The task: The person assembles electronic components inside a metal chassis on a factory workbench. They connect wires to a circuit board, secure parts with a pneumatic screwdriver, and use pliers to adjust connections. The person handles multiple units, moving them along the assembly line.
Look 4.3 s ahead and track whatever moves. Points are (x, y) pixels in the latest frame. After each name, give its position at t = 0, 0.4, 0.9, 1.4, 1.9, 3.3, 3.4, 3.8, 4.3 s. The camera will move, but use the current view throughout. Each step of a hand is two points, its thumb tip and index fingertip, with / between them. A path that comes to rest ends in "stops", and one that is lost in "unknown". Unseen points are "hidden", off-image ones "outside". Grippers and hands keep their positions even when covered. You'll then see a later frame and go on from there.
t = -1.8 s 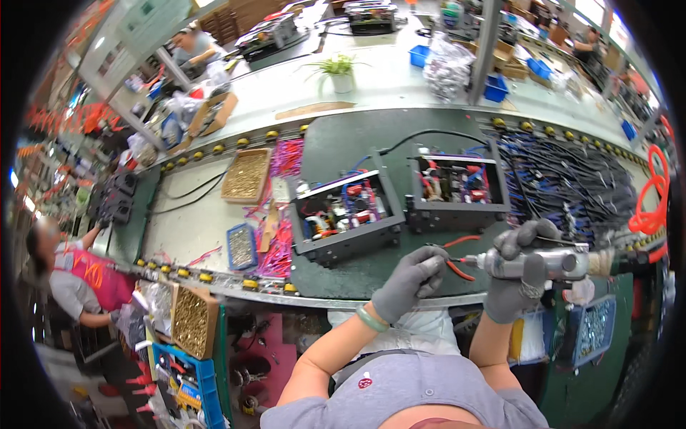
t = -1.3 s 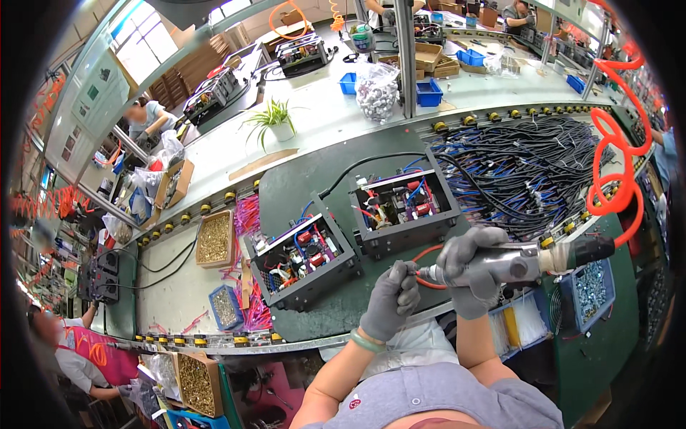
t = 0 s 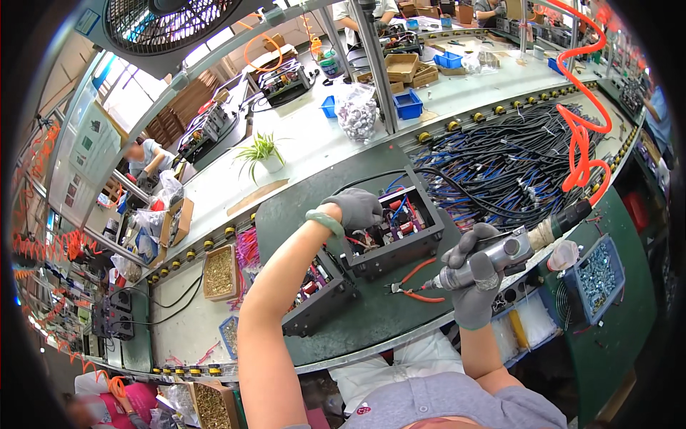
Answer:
silver pneumatic screwdriver: (510, 250) (509, 243) (522, 230) (474, 178) (414, 167) (485, 274) (483, 276) (489, 281) (504, 270)
left hand: (376, 222)/(372, 222) (375, 238)/(367, 224) (372, 239)/(360, 234) (365, 231)/(365, 226) (366, 230)/(367, 227) (385, 280)/(403, 288) (385, 278)/(401, 296) (385, 272)/(402, 281) (388, 273)/(387, 263)
right hand: (482, 258)/(479, 227) (478, 248)/(481, 222) (493, 233)/(497, 203) (436, 173)/(447, 156) (380, 179)/(389, 161) (450, 286)/(453, 239) (446, 289)/(453, 242) (455, 294)/(456, 240) (481, 283)/(485, 225)

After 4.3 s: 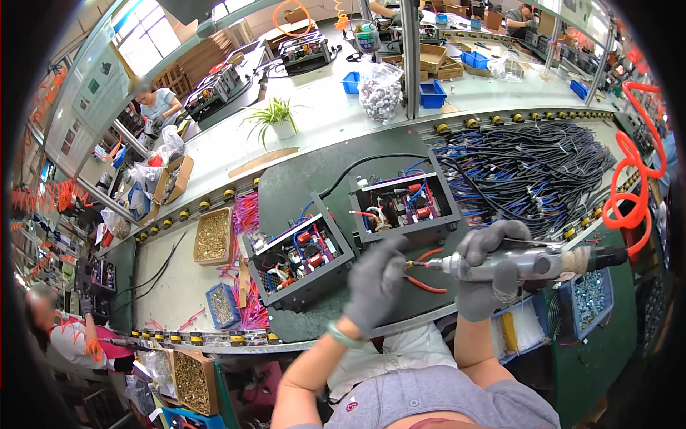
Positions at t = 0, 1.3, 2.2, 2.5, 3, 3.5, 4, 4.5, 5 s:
silver pneumatic screwdriver: (530, 265) (483, 194) (452, 170) (532, 215) (531, 230) (531, 240) (512, 252) (514, 263) (451, 250)
left hand: (404, 255)/(402, 245) (383, 233)/(378, 234) (386, 234)/(380, 226) (404, 195)/(389, 185) (400, 188)/(384, 173) (419, 189)/(401, 177) (412, 189)/(399, 173) (400, 186)/(388, 168) (296, 235)/(293, 228)
right hand: (510, 274)/(514, 219) (449, 198)/(454, 174) (408, 188)/(410, 156) (497, 230)/(502, 178) (496, 244)/(497, 201) (498, 249)/(500, 210) (470, 272)/(481, 227) (475, 282)/(478, 232) (416, 272)/(422, 234)

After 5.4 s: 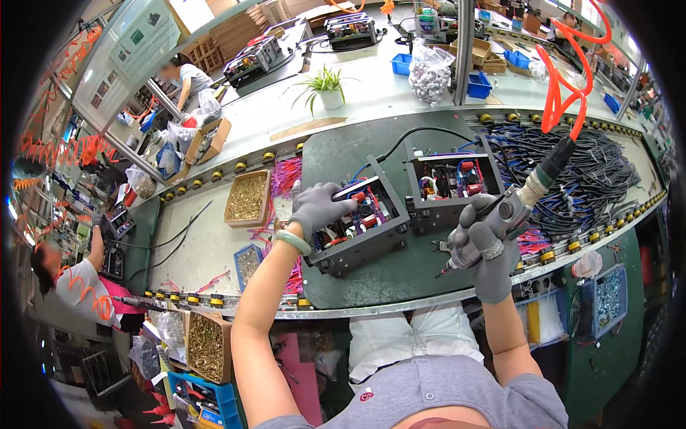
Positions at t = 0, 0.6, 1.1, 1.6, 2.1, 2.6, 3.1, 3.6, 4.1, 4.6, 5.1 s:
silver pneumatic screwdriver: (508, 213) (509, 205) (428, 170) (415, 144) (489, 158) (484, 198) (453, 275) (435, 301) (431, 293) (430, 299) (426, 305)
black metal chassis with circuit boards: (355, 223) (355, 223) (354, 220) (292, 198) (345, 189) (343, 201) (348, 176) stops
black metal chassis with circuit boards: (454, 187) (454, 187) (459, 185) (444, 154) (433, 149) stops
left hand: (354, 201)/(341, 195) (343, 198)/(334, 191) (310, 219)/(301, 194) (259, 216)/(240, 211) (354, 249)/(324, 233) (361, 243)/(316, 236) (325, 257)/(322, 249) (259, 269)/(256, 265) (257, 259)/(259, 256) (366, 265)/(367, 258) (333, 259)/(339, 256)
right hand: (474, 227)/(479, 199) (479, 220)/(477, 197) (420, 155)/(416, 155) (398, 155)/(400, 147) (478, 162)/(477, 153) (465, 198)/(472, 183) (442, 293)/(433, 256) (439, 298)/(425, 279) (433, 292)/(421, 274) (429, 295)/(416, 277) (415, 301)/(412, 276)

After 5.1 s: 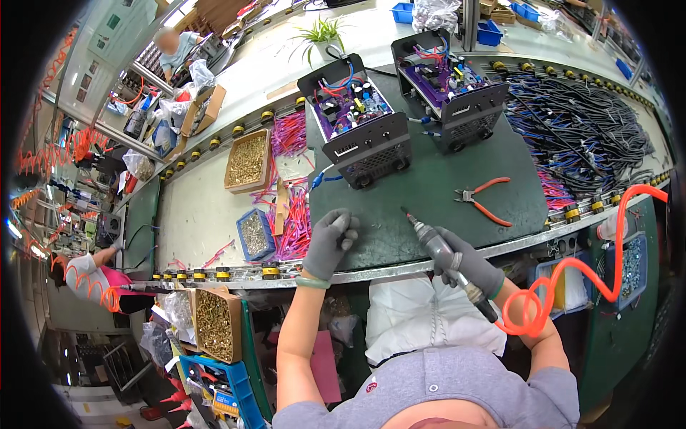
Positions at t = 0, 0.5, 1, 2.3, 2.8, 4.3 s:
silver pneumatic screwdriver: (450, 264) (420, 276) (424, 278) (371, 244) (441, 258) (460, 267)
left hand: (344, 214)/(351, 211) (349, 212)/(357, 218) (353, 206)/(360, 215) (330, 140)/(345, 135) (346, 195)/(348, 184) (387, 194)/(391, 203)
right hand: (439, 260)/(433, 231) (416, 291)/(405, 245) (408, 269)/(393, 262) (359, 217)/(354, 220) (433, 264)/(418, 243) (455, 274)/(428, 261)

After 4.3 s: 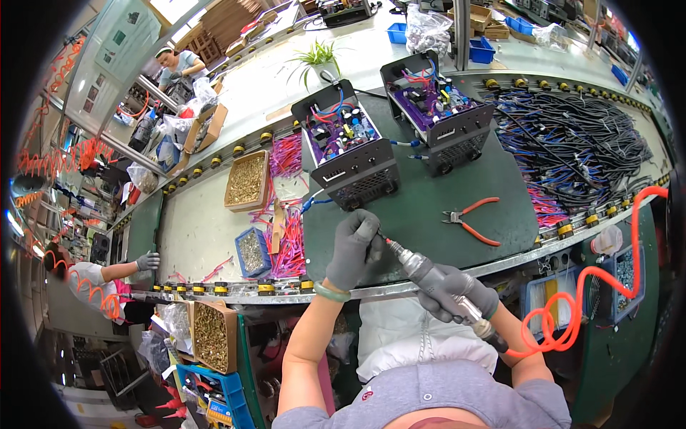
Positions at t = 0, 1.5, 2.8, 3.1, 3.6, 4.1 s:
silver pneumatic screwdriver: (442, 287) (430, 233) (457, 299) (466, 289) (482, 280) (486, 237)
left hand: (372, 218)/(377, 227) (375, 150)/(359, 139) (355, 238)/(354, 240) (390, 220)/(398, 212) (425, 204)/(430, 214) (405, 148)/(421, 155)
right hand: (435, 295)/(412, 281) (415, 220)/(412, 218) (446, 302)/(441, 296) (461, 299)/(447, 289) (471, 293)/(466, 276) (475, 231)/(472, 232)

